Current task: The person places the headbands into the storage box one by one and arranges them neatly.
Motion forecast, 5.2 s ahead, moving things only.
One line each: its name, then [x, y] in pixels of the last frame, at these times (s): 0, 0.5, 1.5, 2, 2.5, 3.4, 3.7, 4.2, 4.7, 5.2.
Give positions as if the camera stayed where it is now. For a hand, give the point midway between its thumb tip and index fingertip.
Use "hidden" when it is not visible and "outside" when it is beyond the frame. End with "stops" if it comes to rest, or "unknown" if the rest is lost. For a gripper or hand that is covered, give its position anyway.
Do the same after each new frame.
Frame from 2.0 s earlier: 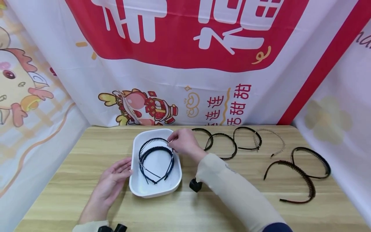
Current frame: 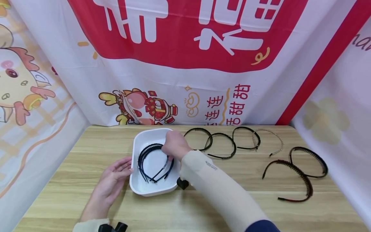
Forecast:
right hand: [165, 148] [164, 146] [165, 147] [162, 146] [171, 146] [207, 156] [216, 158] [234, 162] [249, 163] [275, 164]

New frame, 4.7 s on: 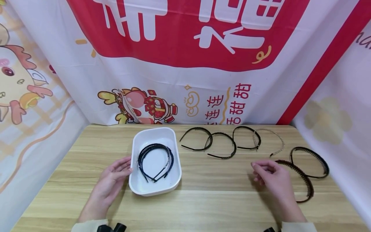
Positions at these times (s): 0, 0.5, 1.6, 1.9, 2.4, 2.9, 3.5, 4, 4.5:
right hand: [249, 163] [275, 164] [301, 185] [300, 185] [302, 189] [302, 187] [301, 184] [305, 181] [305, 181]

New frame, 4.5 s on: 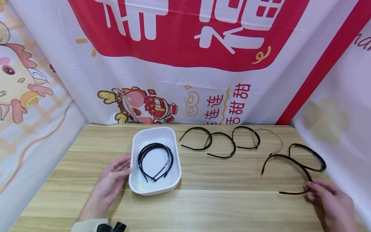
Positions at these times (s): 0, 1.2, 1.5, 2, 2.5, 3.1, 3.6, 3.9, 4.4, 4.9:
reddish-brown toothed headband: [296, 163] [285, 164] [283, 164] [281, 163] [280, 163] [275, 161] [266, 159] [262, 158] [253, 150] [237, 145]
right hand: [304, 180] [295, 180] [292, 180] [290, 180] [289, 180] [284, 178] [273, 175] [269, 174] [260, 166] [245, 161]

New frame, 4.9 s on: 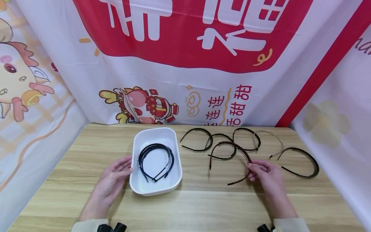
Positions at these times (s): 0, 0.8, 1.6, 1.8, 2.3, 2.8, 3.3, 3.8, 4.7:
reddish-brown toothed headband: [238, 146] [214, 143] [182, 136] [172, 135] [159, 135] [158, 138] [157, 138] [157, 140] [157, 141]
right hand: [245, 162] [224, 158] [193, 146] [184, 144] [169, 139] [165, 140] stops

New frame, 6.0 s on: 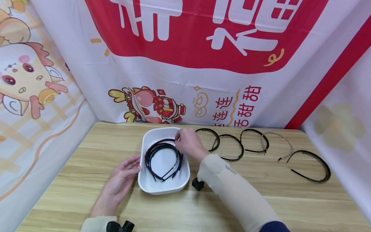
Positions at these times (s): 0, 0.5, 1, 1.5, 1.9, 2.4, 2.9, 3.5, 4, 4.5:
right hand: [174, 141] [173, 143] [173, 143] [173, 141] [176, 141] [195, 144] [219, 149] [248, 152] [279, 162] [299, 171]

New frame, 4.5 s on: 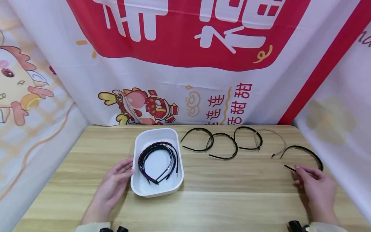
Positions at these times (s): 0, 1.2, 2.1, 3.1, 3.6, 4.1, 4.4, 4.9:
black plastic toothed headband: [311, 152] [312, 152] [313, 151] [311, 147] [310, 145] [307, 144] [307, 144] [303, 143]
right hand: [292, 166] [305, 171] [307, 172] [310, 168] [309, 165] [307, 162] [306, 162] [302, 161]

